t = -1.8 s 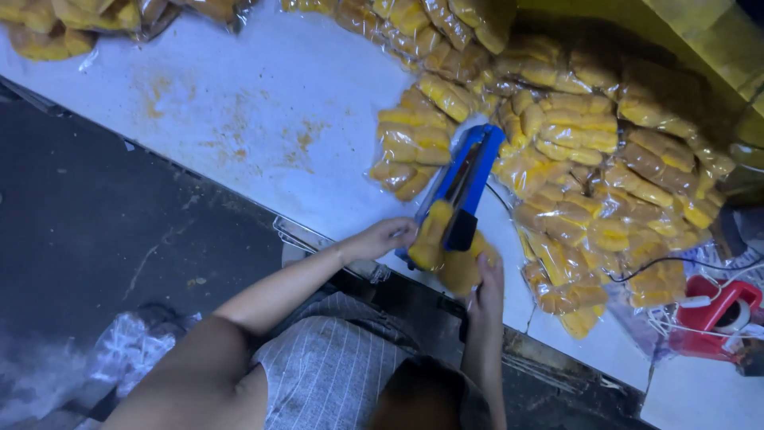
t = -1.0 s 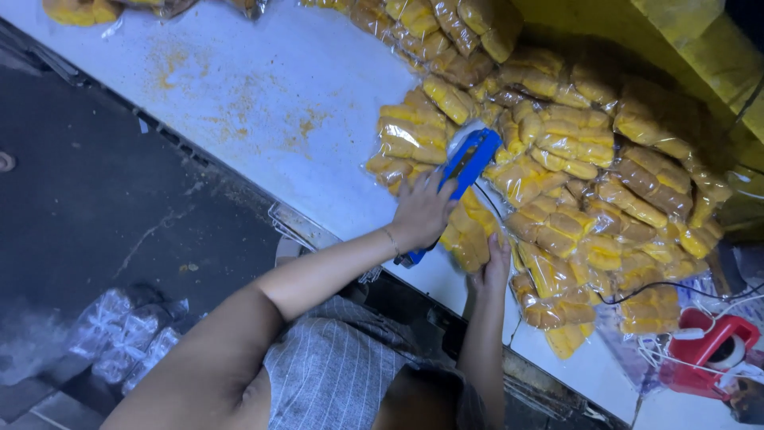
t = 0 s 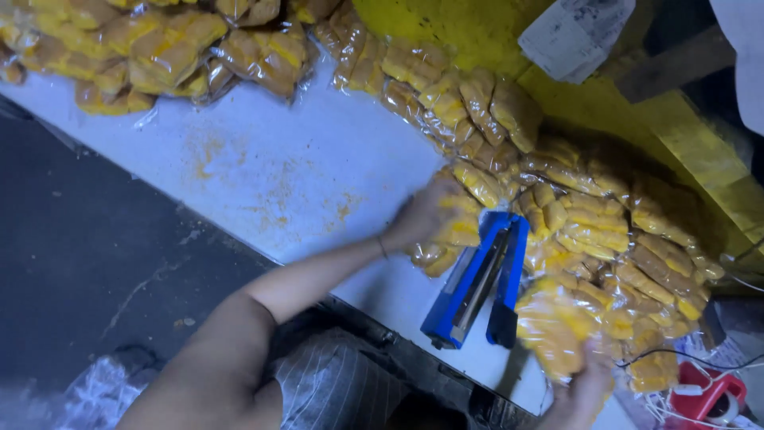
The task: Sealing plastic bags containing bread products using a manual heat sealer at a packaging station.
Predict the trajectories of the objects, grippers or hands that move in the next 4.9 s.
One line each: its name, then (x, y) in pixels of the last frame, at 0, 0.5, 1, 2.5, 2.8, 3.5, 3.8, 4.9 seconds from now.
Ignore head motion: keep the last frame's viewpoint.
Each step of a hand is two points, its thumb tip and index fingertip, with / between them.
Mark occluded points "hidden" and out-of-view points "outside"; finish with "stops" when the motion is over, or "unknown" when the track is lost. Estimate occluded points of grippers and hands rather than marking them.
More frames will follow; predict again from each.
blue heat sealer: (480, 281) (480, 281) (480, 281) (492, 271) (485, 267) (473, 268) (473, 268) (496, 274)
clear bag of yellow bread: (559, 325) (453, 192) (453, 192) (453, 192) (453, 192) (453, 192) hidden hidden
clear bag of yellow bread: (412, 66) (414, 63) (421, 221) (506, 298) (520, 305) (514, 260) (422, 185) (422, 185)
clear bag of yellow bread: (356, 60) (356, 60) (356, 60) (356, 60) (356, 60) (346, 41) (395, 207) (503, 300)
left hand: (456, 210)/(459, 189) (387, 58)/(387, 60) (388, 202)/(387, 200) (501, 298)/(501, 276) (514, 302)/(518, 281) (354, 55)/(349, 67) (384, 199)/(390, 197) (498, 287)/(498, 264)
right hand: (583, 331)/(590, 323) (535, 332)/(569, 308) (430, 274)/(409, 256) (517, 295)/(510, 284) (530, 301)/(524, 293) (522, 288)/(556, 299) (434, 255)/(419, 276) (517, 295)/(515, 287)

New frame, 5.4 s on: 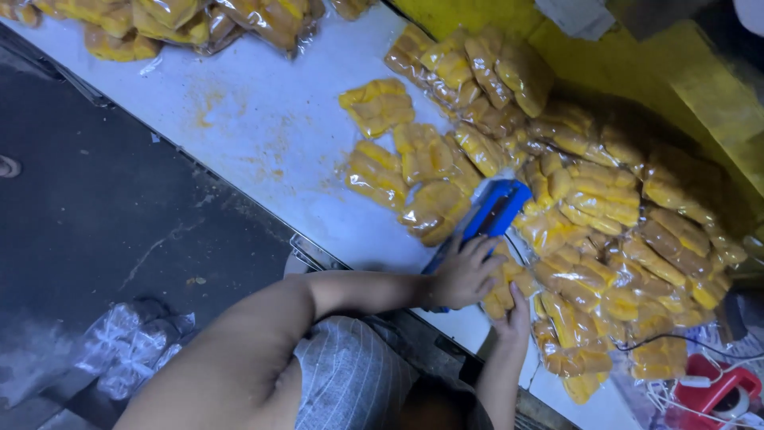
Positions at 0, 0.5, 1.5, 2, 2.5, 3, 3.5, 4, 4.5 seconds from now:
blue heat sealer: (480, 233) (476, 239) (476, 239) (483, 230) (475, 233) (481, 242) (481, 242) (481, 242) (489, 247)
clear bag of yellow bread: (507, 287) (476, 229) (408, 100) stops
clear bag of yellow bread: (409, 54) (409, 54) (469, 312) (498, 270) (500, 276) (605, 303) (457, 121) stops
clear bag of yellow bread: hidden hidden hidden hidden hidden outside outside (452, 309) (504, 273)
left hand: (496, 283)/(506, 258) (383, 48)/(378, 49) (432, 284)/(430, 280) (497, 253)/(497, 230) (489, 263)/(486, 247) outside/(327, 6) outside/(268, 16) (427, 279)/(424, 281) (493, 243)/(491, 231)

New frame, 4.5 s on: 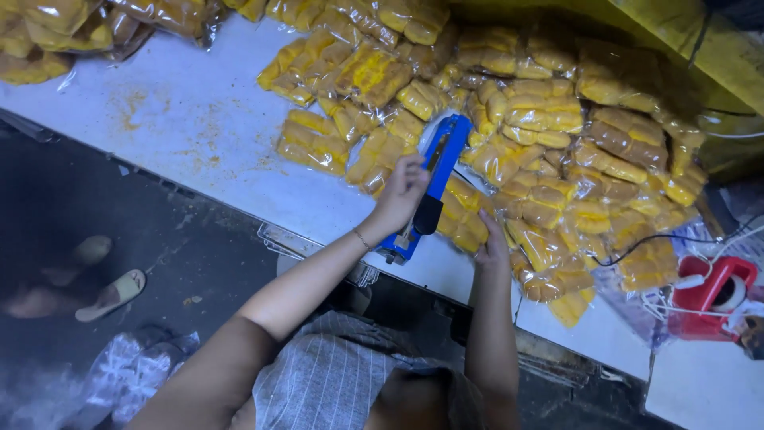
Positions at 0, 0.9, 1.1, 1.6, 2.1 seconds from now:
blue heat sealer: (427, 185) (410, 161) (393, 162) stops
clear bag of yellow bread: (463, 215) (473, 217) (512, 246) (418, 72) (398, 10)
clear bag of yellow bread: outside outside outside outside (358, 249)
left hand: (431, 180)/(431, 171) (450, 203)/(453, 180) (347, 81)/(339, 60) outside (341, 214)/(336, 225)
right hand: (481, 202)/(472, 202) (485, 204)/(481, 203) (513, 235)/(521, 233) (437, 110)/(427, 99) (388, 248)/(378, 239)

